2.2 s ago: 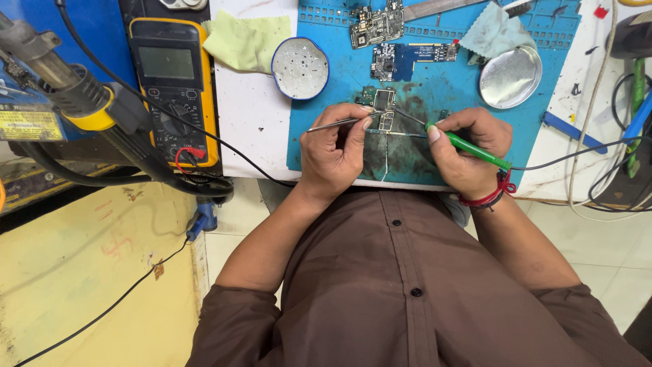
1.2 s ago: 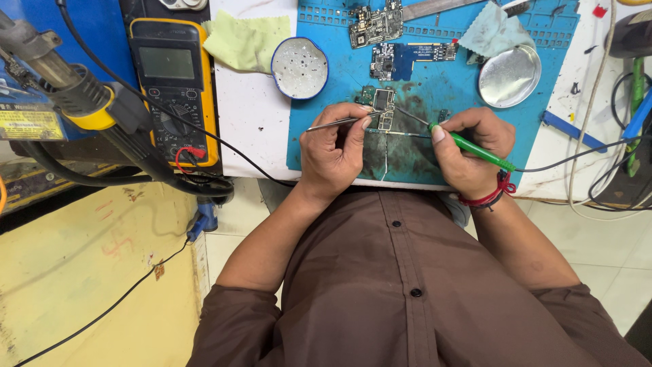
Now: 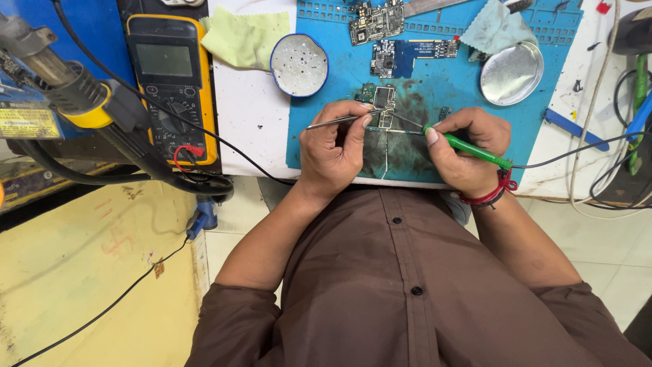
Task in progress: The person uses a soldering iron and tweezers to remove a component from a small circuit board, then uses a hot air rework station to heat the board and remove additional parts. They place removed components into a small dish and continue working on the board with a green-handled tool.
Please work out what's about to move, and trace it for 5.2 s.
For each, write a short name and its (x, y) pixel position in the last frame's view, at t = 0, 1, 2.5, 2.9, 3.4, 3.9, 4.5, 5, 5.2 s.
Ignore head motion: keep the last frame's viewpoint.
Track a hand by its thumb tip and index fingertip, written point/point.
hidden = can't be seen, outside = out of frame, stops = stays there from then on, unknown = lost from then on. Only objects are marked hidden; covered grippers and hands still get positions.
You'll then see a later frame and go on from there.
green-handled soldering iron: (454, 142) (454, 142) (453, 143) (464, 135) (454, 127) (433, 168) (407, 117) (444, 135) (439, 142)
metal tweezers: (341, 119) (341, 120) (341, 120) (341, 118) (328, 117) (299, 119) (305, 118) (323, 119) (322, 119)
green circuit board with metal shield frames: (383, 105) (383, 105) (383, 105) (383, 105) (383, 105) (374, 115) (377, 119) (379, 113) (379, 113)
left hand: (366, 116)/(363, 107) (366, 116)/(362, 107) (366, 116)/(362, 107) (365, 116)/(361, 106) (356, 116)/(352, 106) (331, 118)/(323, 105) (334, 118)/(327, 107) (347, 115)/(342, 110) (349, 115)/(344, 110)
right hand: (432, 130)/(441, 133) (432, 130)/(442, 133) (431, 130)/(441, 134) (447, 122)/(453, 115) (428, 146)/(444, 114) (411, 168)/(415, 152) (387, 126)/(393, 104) (428, 127)/(431, 122) (419, 132)/(426, 129)

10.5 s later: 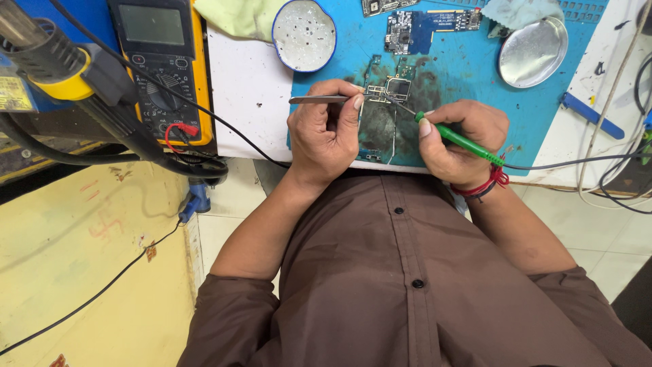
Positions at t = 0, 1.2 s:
green-handled soldering iron: (447, 133) (451, 105)
metal tweezers: (330, 99) (315, 94)
left hand: (358, 95)/(355, 91) (347, 91)/(342, 84)
right hand: (426, 119)/(432, 118) (420, 100)/(436, 79)

